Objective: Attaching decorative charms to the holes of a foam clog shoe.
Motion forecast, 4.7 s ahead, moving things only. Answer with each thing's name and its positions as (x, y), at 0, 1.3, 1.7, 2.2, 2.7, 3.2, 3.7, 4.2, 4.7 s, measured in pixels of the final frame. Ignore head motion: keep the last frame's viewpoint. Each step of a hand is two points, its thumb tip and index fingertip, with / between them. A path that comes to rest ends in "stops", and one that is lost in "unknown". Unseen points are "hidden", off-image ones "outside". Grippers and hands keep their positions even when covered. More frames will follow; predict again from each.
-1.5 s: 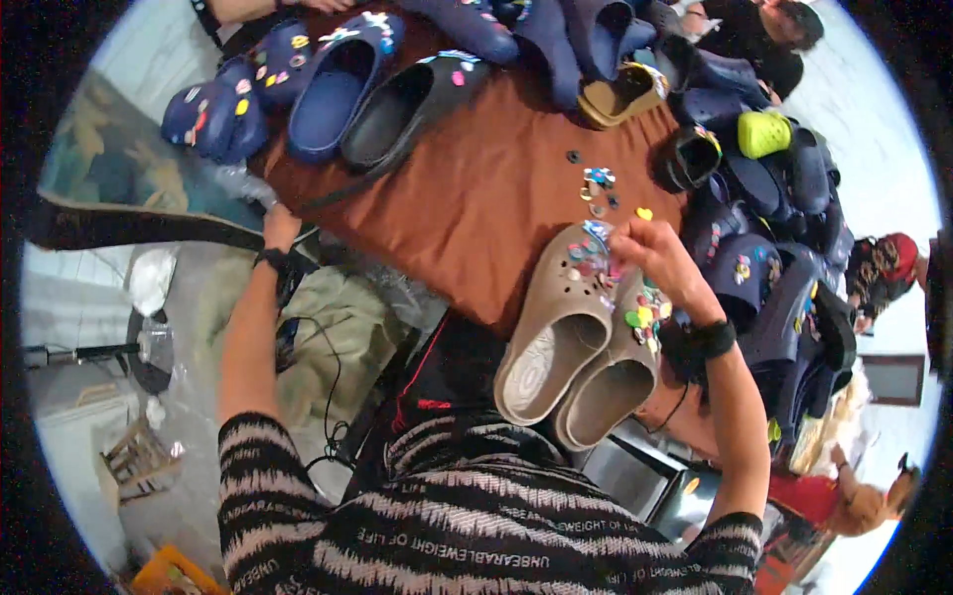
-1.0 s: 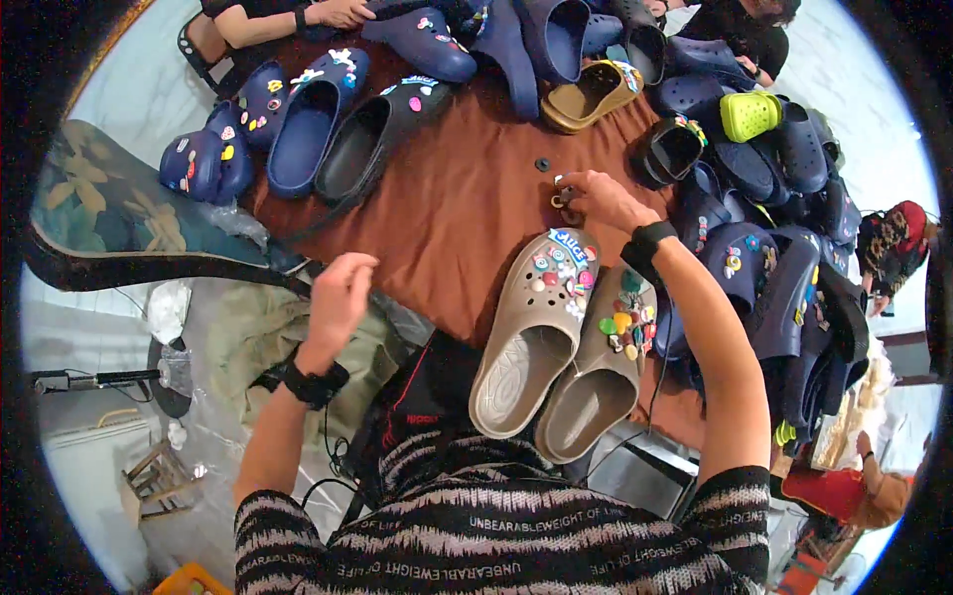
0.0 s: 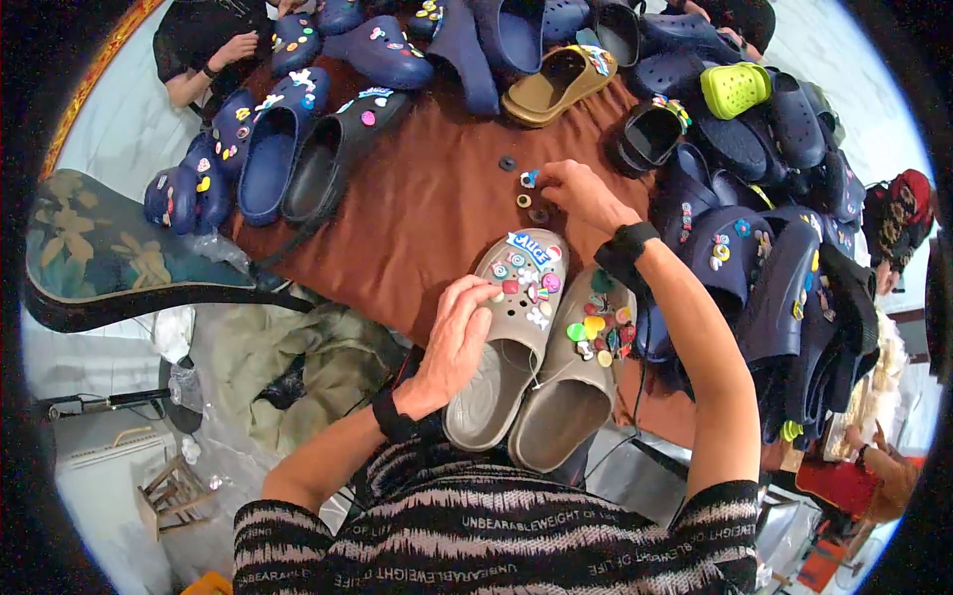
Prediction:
blue flower charm: (529, 178) (560, 187) (537, 269) (525, 294) (521, 305) (521, 302) (512, 304) (525, 299) (530, 277)
left hand: (486, 313)/(496, 293) (471, 316)/(478, 295) (492, 335)/(493, 302) (498, 334)/(499, 302) (501, 336)/(502, 307) (503, 341)/(520, 318) (496, 347)/(510, 349) (499, 347)/(505, 316) (499, 314)/(507, 290)
right hand: (546, 195)/(536, 183) (566, 200)/(566, 186) (545, 280)/(544, 268) (542, 302)/(528, 289) (557, 317)/(535, 308) (566, 317)/(528, 309) (541, 328)/(519, 317) (557, 299)/(543, 286) (582, 214)/(581, 204)

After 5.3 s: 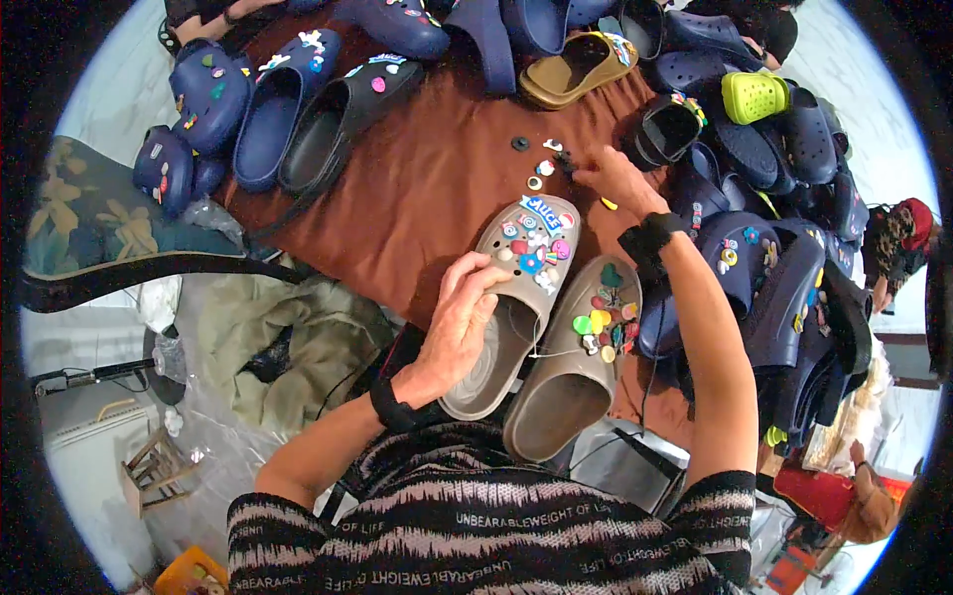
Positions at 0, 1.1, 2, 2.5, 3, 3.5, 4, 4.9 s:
white bone-shaped charm: (552, 146) (549, 144) (558, 173) (514, 256) (511, 265) (508, 272) (506, 278) (524, 279)
right hand: (580, 182)/(587, 165) (561, 141)/(559, 135) (559, 180)/(562, 181) (518, 245)/(524, 249) (523, 267)/(538, 267) (520, 285)/(557, 269) (524, 280)/(548, 262) (539, 287)/(529, 278)

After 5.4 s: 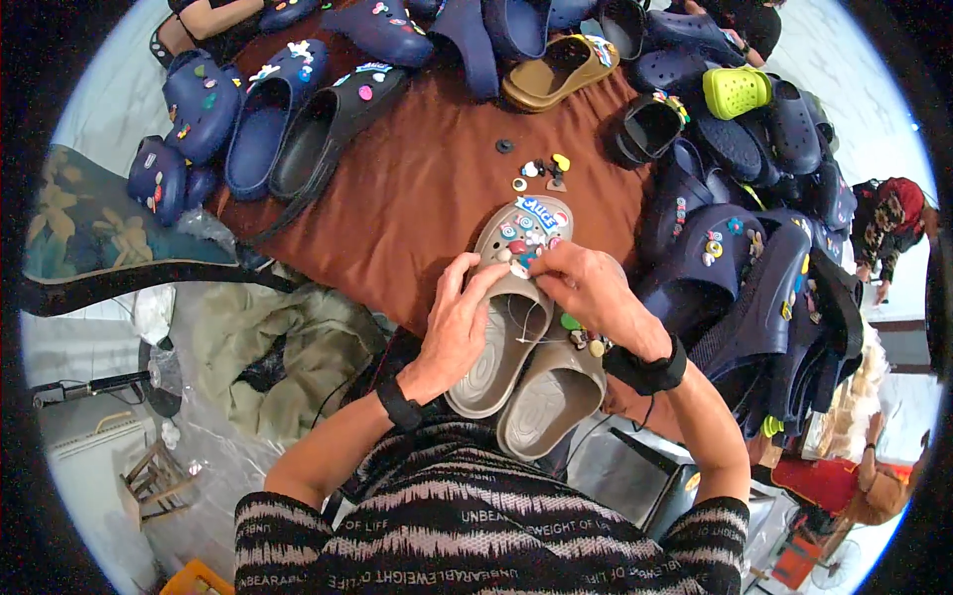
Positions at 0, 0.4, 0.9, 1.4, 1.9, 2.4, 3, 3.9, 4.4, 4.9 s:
yellow heart charm: (561, 161) (561, 161) (561, 161) (561, 161) (571, 168) (505, 248) (495, 275) (495, 283) (500, 281) hidden
left hand: (479, 305)/(502, 267) (479, 304)/(502, 264) (477, 304)/(498, 267) (481, 310)/(472, 268) (482, 309)/(473, 269) (482, 308)/(474, 268) (493, 310)/(484, 269) (493, 304)/(490, 279) (496, 300)/(489, 272) (493, 290)/(489, 276)
right hand: (543, 281)/(535, 268) (544, 281)/(531, 267) (541, 293)/(513, 279) (572, 173)/(564, 165) (572, 173)/(576, 161) (513, 231)/(517, 239) (505, 260)/(504, 250) (523, 298)/(508, 278) (520, 286)/(509, 274) (519, 281)/(510, 272)

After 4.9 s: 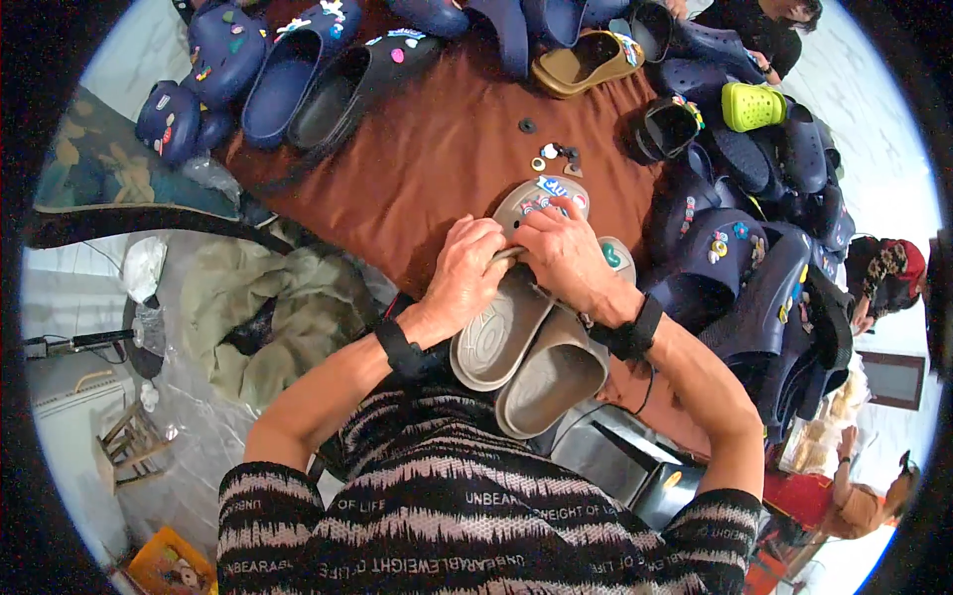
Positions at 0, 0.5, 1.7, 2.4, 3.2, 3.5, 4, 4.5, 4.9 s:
yellow heart charm: hidden hidden (508, 227) (506, 219) (510, 223) (507, 221) (518, 209) (516, 192) (517, 214)
right hand: (530, 258)/(522, 247) (519, 260)/(515, 245) (525, 234)/(524, 229) (529, 221)/(522, 213) (531, 224)/(521, 215) (523, 224)/(526, 212) (535, 217)/(520, 205) (539, 192)/(539, 186) (528, 210)/(523, 206)

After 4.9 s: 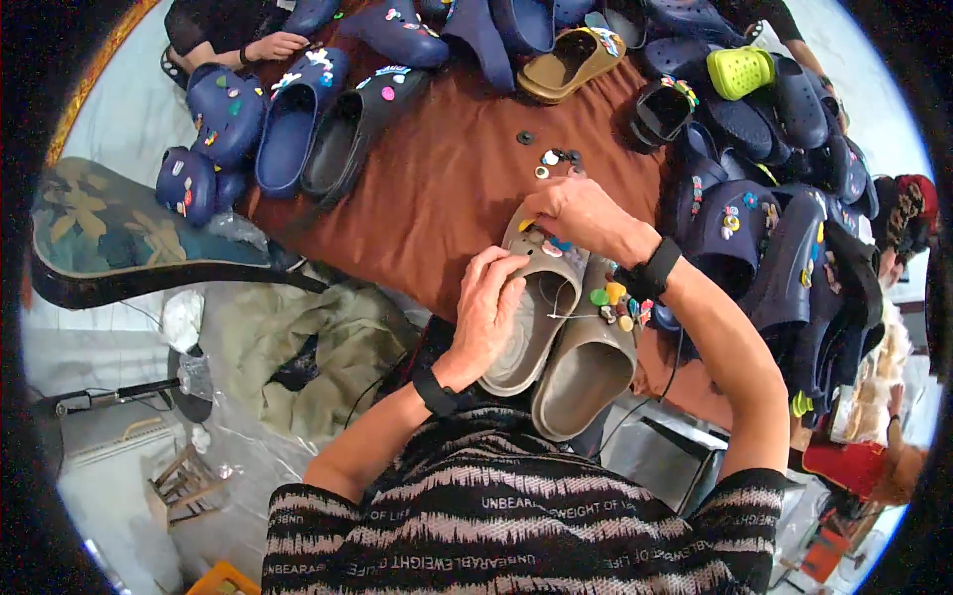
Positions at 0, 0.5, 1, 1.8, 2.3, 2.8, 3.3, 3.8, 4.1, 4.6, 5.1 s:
yellow heart charm: (526, 225) (520, 234) (521, 242) (513, 208) (514, 224) (516, 226) (517, 228) (521, 238) (519, 235) (515, 224) (523, 223)
right hand: (538, 219)/(533, 216) (541, 239)/(541, 236) (542, 258)/(537, 245) (530, 213)/(523, 207) (525, 223)/(524, 217) (522, 222)/(531, 218) (521, 230)/(524, 223) (537, 253)/(533, 233) (533, 248)/(532, 227) (540, 248)/(522, 233) (556, 199)/(541, 193)

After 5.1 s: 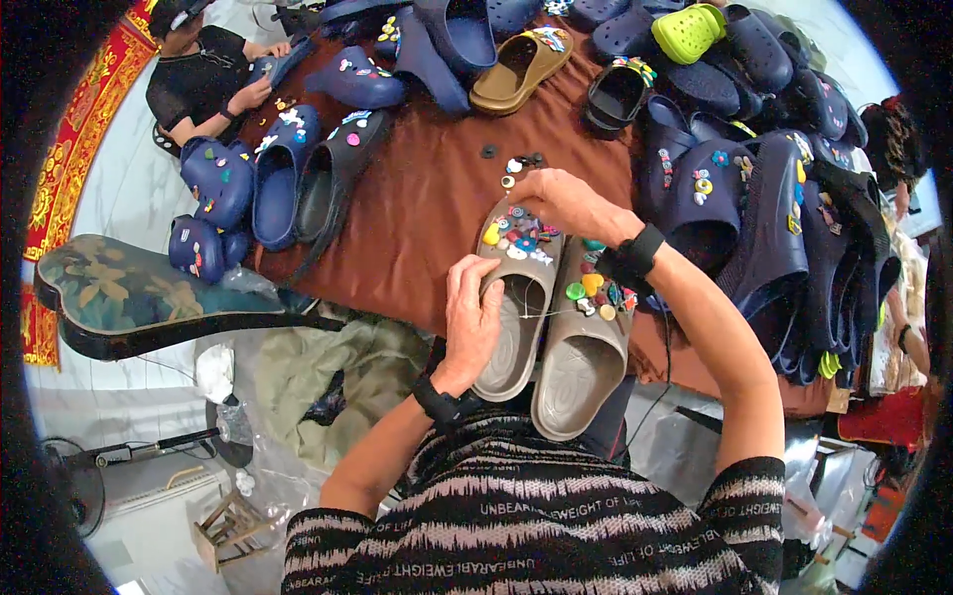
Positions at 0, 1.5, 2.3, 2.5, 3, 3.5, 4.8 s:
beige clog with round colorful charms: (584, 336) (584, 336) (584, 336) (584, 336) (584, 336) (584, 336) (575, 309)
blue flower charm: (526, 244) (527, 244) hidden hidden hidden hidden (506, 253)
white bone-shaped charm: (517, 253) (517, 254) hidden hidden hidden hidden (494, 264)
yellow heart charm: (491, 234) (491, 234) (484, 235) (486, 234) (487, 235) (489, 232) (477, 247)
small black-backed charm: (536, 159) (543, 159) (489, 262) (491, 261) (499, 263) (491, 258) (491, 259)
left hand: (500, 282)/(494, 262) (500, 285)/(492, 265) (500, 287)/(494, 273) (502, 287)/(494, 273) (499, 285)/(491, 272) (498, 286)/(490, 268) (473, 296)/(476, 267)
right hand: (523, 204)/(509, 201) (547, 165)/(544, 160) (500, 251)/(490, 247) (508, 260)/(498, 257) (513, 264)/(503, 256) (519, 255)/(502, 251) (509, 328)/(548, 326)

